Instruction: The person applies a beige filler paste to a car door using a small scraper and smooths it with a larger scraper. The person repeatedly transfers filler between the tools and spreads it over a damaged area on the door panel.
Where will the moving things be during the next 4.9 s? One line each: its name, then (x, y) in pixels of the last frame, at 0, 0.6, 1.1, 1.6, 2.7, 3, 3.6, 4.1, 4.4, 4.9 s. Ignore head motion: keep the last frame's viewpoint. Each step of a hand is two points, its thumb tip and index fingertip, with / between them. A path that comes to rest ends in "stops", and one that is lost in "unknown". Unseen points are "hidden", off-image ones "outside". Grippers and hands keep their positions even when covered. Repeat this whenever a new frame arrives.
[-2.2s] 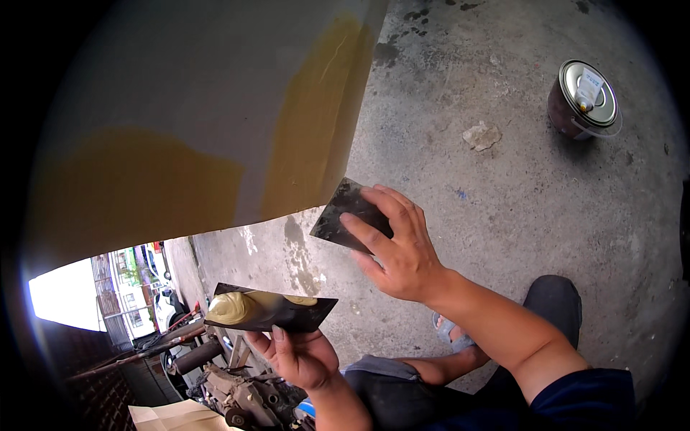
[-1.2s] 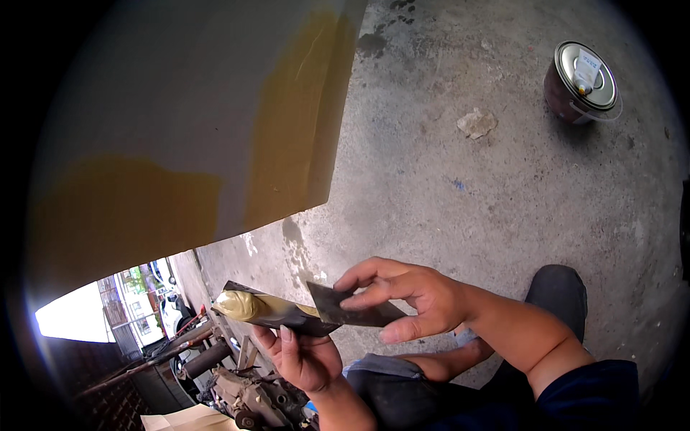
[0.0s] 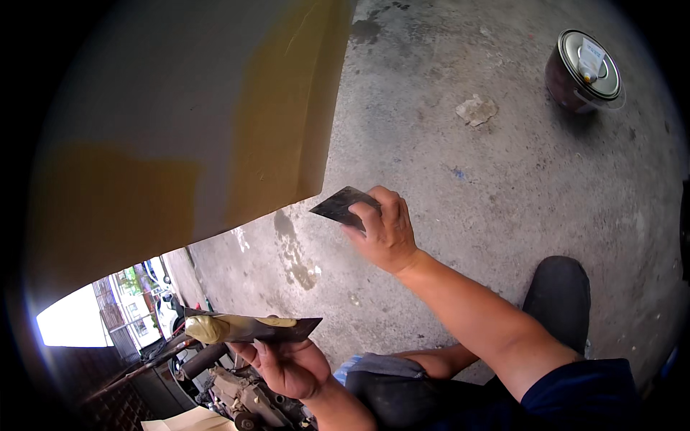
dark metal scraper: (343, 207) (361, 242) (369, 130) outside (359, 298) (368, 74) (332, 131) (337, 231) (392, 238) (374, 196)
metal scraper loaded with beige filler: (252, 329) (271, 307) (274, 302) hidden (267, 293) (275, 297) (267, 294) (281, 283) (291, 281) (249, 315)
left hand: (264, 351)/(224, 328) (275, 333)/(244, 305) (279, 330)/(247, 298) unknown
right hand: (349, 225)/(354, 204) (364, 268)/(356, 234) (372, 160)/(372, 122) (353, 13)/(360, 0) (387, 311)/(357, 287) (367, 95)/(369, 72) (334, 156)/(334, 122) (343, 262)/(331, 226) (402, 273)/(389, 246) (380, 218)/(369, 198)

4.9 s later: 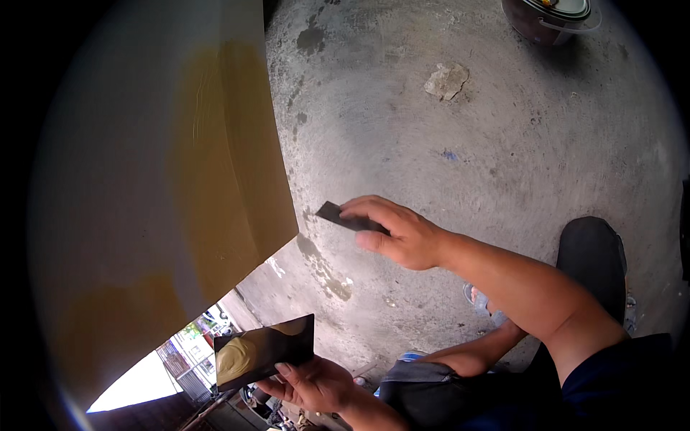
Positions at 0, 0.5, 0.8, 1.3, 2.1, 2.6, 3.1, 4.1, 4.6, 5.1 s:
dark metal scraper: (348, 219) (302, 211) (306, 210) (295, 150) (340, 317) (288, 98) (281, 79) (311, 259) (331, 190) (288, 208)
metal scraper loaded with beige filler: (264, 351) (262, 347) (262, 350) (262, 353) (270, 326) (210, 286) (223, 315) (243, 349) (244, 328) (240, 346)
left hand: (279, 371)/(249, 365) (272, 366)/(243, 356) (274, 368)/(244, 359) (276, 371)/(243, 361) (288, 350)/(259, 330) (213, 301)/(190, 271) (225, 319)/(207, 292) (248, 356)/(218, 317) (251, 339)/(214, 307) (259, 350)/(222, 317)
right hand: (358, 241)/(346, 221) (308, 235)/(300, 201) (313, 240)/(306, 206) (308, 180)/(299, 148) (365, 327)/(338, 310) (291, 110)/(296, 98) (279, 90)/(283, 79) (319, 286)/(305, 255) (333, 223)/(324, 185) (294, 235)/(286, 201)

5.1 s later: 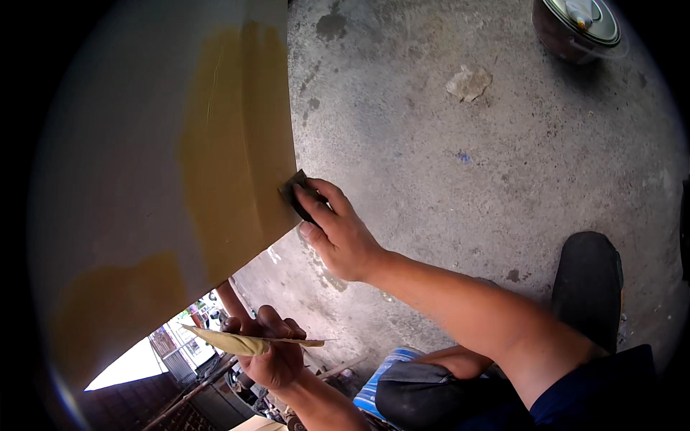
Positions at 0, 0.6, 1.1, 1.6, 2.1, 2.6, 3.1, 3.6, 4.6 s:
dark metal scraper: (302, 198) (297, 58) (314, 216) (347, 308) (336, 90) (325, 164) (410, 230) (493, 211) (169, 411)
metal scraper loaded with beige filler: (248, 343) (248, 335) (250, 345) (246, 333) (250, 333) (247, 339) (269, 317) (291, 299) (176, 403)
left hand: (267, 347)/(229, 311) (264, 338)/(228, 306) (267, 343)/(227, 313) (262, 332)/(218, 299) (261, 333)/(226, 305) (267, 343)/(229, 310) (273, 330)/(242, 296) (291, 318)/(265, 287) (187, 414)/(179, 403)
right hand: (306, 227)/(300, 190) (306, 79)/(303, 58) (320, 243)/(308, 211) (368, 332)/(344, 311) (333, 78)/(324, 79) (324, 149)/(313, 149) (408, 226)/(397, 219) (498, 201)/(487, 195) (162, 417)/(151, 386)

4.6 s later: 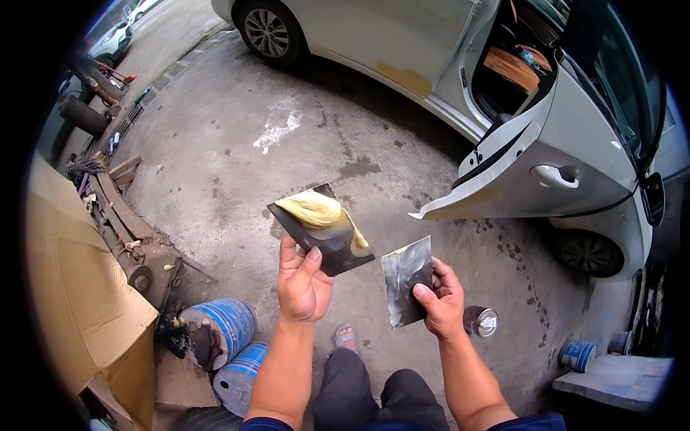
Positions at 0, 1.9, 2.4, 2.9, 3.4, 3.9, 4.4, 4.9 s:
dark metal scraper: (408, 282) (337, 11) (396, 81) (407, 86) (406, 81) (400, 80) (406, 85) (412, 88)
metal scraper loaded with beige filler: (321, 230) outside (329, 36) (354, 77) stops
left hand: (316, 254)/(302, 221) outside (319, 32)/(330, 31) (347, 73)/(357, 73) stops
right hand: (418, 288)/(423, 259) (329, 13)/(335, 12) (391, 77)/(393, 83) (398, 91)/(409, 85) (398, 85)/(404, 76) (391, 85)/(397, 75) (398, 89)/(404, 79) (403, 92)/(410, 83)

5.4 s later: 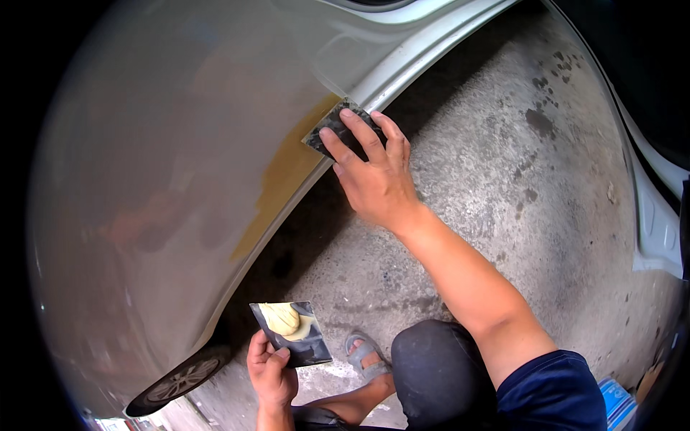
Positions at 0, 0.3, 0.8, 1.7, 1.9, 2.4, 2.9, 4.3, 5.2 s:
dark metal scraper: (343, 133) (364, 166) (326, 295) (334, 125) (334, 124) (335, 123) (337, 126) (270, 230) (305, 270)
metal scraper loaded with beige filler: (291, 333) (283, 320) (288, 295) (255, 304) (248, 305) (251, 303) (249, 305) (221, 322) (211, 291)
left hand: (285, 355)/(275, 321) (282, 344)/(266, 310) (293, 336)/(272, 297) unknown
right hand: (347, 166)/(327, 140) (363, 201)/(352, 170) (352, 325)/(323, 309) (315, 147)/(339, 114) (310, 146)/(336, 113) (316, 146)/(337, 114) (320, 148)/(339, 116) (263, 261)/(266, 223) (324, 301)/(311, 270)

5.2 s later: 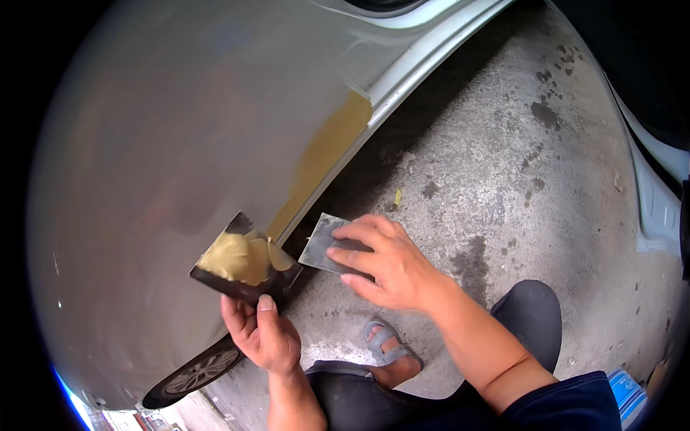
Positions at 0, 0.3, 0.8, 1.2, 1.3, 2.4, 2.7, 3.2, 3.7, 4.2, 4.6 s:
dark metal scraper: (334, 246) (368, 123) (352, 114) (328, 150) (324, 155) (292, 307) (314, 251) (358, 166) (356, 116) (348, 126) (352, 127)
metal scraper loaded with beige filler: (246, 266) (235, 281) (237, 283) (233, 287) (231, 287) (245, 293) (236, 284) (222, 291) (234, 288) stops
left hand: (264, 304)/(225, 277) (253, 316)/(216, 292) (253, 318)/(217, 295) (249, 320)/(214, 295) (248, 320)/(212, 296) (255, 323)/(227, 286) (251, 317)/(220, 287) (240, 324)/(205, 302) (250, 320)/(217, 294) unknown
right hand: (351, 274)/(339, 246) (361, 147)/(375, 114) (334, 138)/(351, 105) (310, 176)/(326, 137) (307, 183)/(321, 144) (315, 332)/(290, 303) (325, 288)/(314, 261) (347, 187)/(361, 155) (338, 137)/(362, 109) (334, 143)/(355, 113) (340, 143)/(360, 116)

